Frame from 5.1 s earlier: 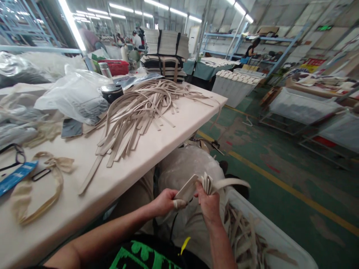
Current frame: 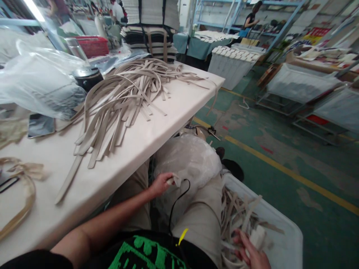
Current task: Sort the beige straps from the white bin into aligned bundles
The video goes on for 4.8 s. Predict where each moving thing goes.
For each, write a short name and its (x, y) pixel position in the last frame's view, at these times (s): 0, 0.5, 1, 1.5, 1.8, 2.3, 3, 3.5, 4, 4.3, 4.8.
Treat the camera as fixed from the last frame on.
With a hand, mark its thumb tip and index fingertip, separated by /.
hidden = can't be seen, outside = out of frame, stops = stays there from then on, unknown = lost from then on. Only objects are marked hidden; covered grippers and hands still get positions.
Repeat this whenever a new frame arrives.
bundle of beige straps: (256, 239) (188, 198) (200, 195) (188, 197) (199, 189) (201, 180) (196, 179) (193, 199) (185, 201) stops
single beige strap: hidden hidden hidden hidden hidden hidden hidden (182, 196) (174, 195) stops
clear plastic sleeve: (176, 182) (177, 188) (179, 192) (179, 192) (182, 189) (181, 192) (173, 187) (169, 184) stops
left hand: (173, 181)/(178, 182) (168, 191)/(177, 190) (175, 190)/(179, 192) (172, 192)/(183, 189) (172, 181)/(175, 182) (178, 201)/(180, 205) (175, 208)/(171, 213) (169, 176)/(169, 180) (170, 180)/(170, 185) (170, 182)/(169, 184) (167, 178)/(168, 181)
right hand: (240, 227)/(236, 230) (176, 204)/(176, 202) (185, 197)/(186, 194) (176, 204)/(180, 207) (186, 192)/(184, 196) (189, 181)/(187, 184) (191, 177)/(184, 179) (183, 201)/(182, 206) (175, 203)/(177, 214) (175, 201)/(177, 210) (175, 201)/(177, 210)

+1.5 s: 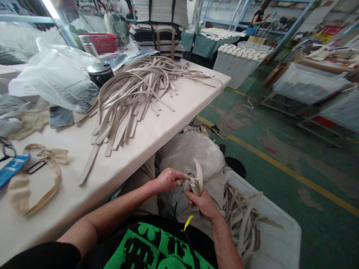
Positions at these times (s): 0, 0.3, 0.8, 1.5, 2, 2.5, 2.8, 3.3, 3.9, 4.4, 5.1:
bundle of beige straps: (195, 186) (206, 179) (208, 172) (202, 170) (200, 188) (193, 190) (192, 190) (192, 190) (191, 191) (190, 184) (194, 197)
single beige strap: hidden hidden hidden hidden (189, 186) (182, 184) (181, 184) (181, 183) (181, 186) (184, 191) (180, 190)
clear plastic sleeve: (187, 182) (190, 178) (189, 181) (181, 178) (177, 175) (176, 174) (175, 173) (175, 174) (175, 176) (176, 177) (171, 176)
left hand: (180, 181)/(190, 180) (180, 172)/(183, 173) (186, 189)/(187, 194) (183, 196)/(179, 200) (177, 167)/(177, 171) (178, 171)/(177, 175) (178, 172)/(177, 175) (176, 169)/(176, 173) (181, 178)/(180, 181) (187, 192)/(186, 197) (177, 179)/(177, 182)
right hand: (185, 192)/(187, 195) (194, 181)/(192, 186) (197, 172)/(194, 175) (198, 168)/(191, 171) (191, 189)/(189, 194) (183, 191)/(185, 201) (183, 190)/(184, 198) (182, 190)/(185, 198) (182, 188)/(183, 196) (185, 188)/(184, 195) (187, 200)/(188, 202)

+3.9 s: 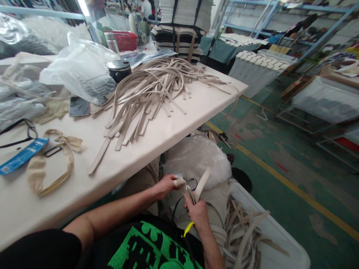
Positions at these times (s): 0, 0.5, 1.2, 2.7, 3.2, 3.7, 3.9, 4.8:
bundle of beige straps: (194, 197) (194, 191) (197, 204) (199, 206) (194, 202) (199, 205) (200, 206) (198, 195)
single beige strap: (185, 191) (187, 197) (183, 195) (184, 192) (182, 189) (183, 193) (184, 194) (188, 203)
clear plastic sleeve: (179, 179) (181, 182) (175, 179) (173, 170) (173, 172) (173, 176) (174, 176) (180, 188)
left hand: (185, 183)/(183, 185) (191, 199)/(190, 203) (182, 183)/(180, 186) (188, 192)/(185, 195) (187, 190)/(184, 194) (183, 183)/(180, 186) (183, 183)/(179, 185) (188, 194)/(188, 203)
right hand: (185, 193)/(185, 201) (188, 194)/(186, 201) (189, 207)/(189, 208) (192, 204)/(193, 208) (187, 202)/(188, 208) unknown

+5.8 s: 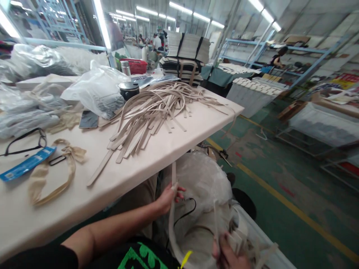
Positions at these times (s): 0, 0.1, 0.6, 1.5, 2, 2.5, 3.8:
bundle of beige straps: (238, 241) (222, 222) (211, 216) (218, 221) (217, 220) (233, 222) outside
single beige strap: (173, 228) (174, 228) (186, 214) (193, 218) (193, 220) (199, 219) outside
clear plastic sleeve: (172, 217) (172, 224) (185, 213) (191, 217) (192, 221) (196, 221) hidden
left hand: (179, 183)/(179, 181) (181, 187)/(186, 186) (194, 202)/(198, 212) (192, 234)/(185, 248) (191, 245)/(192, 242) (191, 228)/(187, 233) (174, 226)/(175, 226)
right hand: (216, 229)/(212, 240) (207, 221)/(204, 233) (200, 206)/(197, 209) (204, 217)/(202, 220) (204, 215)/(201, 214) (214, 211)/(211, 215) outside

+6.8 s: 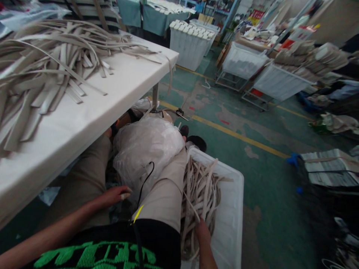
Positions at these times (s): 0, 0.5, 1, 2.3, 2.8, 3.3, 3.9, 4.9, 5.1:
bundle of beige straps: (202, 211) hidden hidden (144, 183) (175, 169) (173, 167) (154, 168) (162, 136) (176, 135)
clear plastic sleeve: hidden hidden hidden hidden hidden hidden (125, 177) (133, 168) (137, 165)
left hand: (130, 195)/(132, 195) (130, 195)/(131, 195) (131, 194)/(134, 193) (133, 169)/(133, 173) (139, 164)/(137, 167) unknown

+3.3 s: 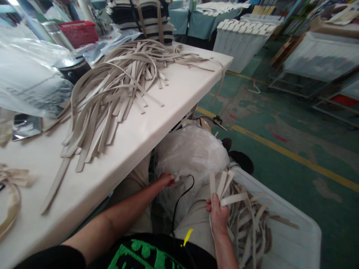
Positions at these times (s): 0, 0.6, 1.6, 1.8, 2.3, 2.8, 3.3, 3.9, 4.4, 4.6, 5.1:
bundle of beige straps: (221, 193) (203, 191) (230, 166) (251, 167) (276, 157) (208, 175) (187, 184) (190, 181) (190, 178) (189, 195) (179, 201)
clear plastic sleeve: hidden (173, 193) (189, 192) (192, 189) (198, 187) (159, 188) (174, 202) (176, 198) (171, 190) (164, 184) (164, 181)
right hand: (215, 194)/(210, 202) (195, 196)/(191, 196) (206, 173)/(210, 170) (224, 169)/(228, 165) (242, 155)/(248, 154) (204, 176)/(199, 173) (180, 195)/(178, 201) (179, 191)/(178, 193) (186, 191)/(181, 192) (184, 206)/(180, 215) (172, 213)/(171, 227)

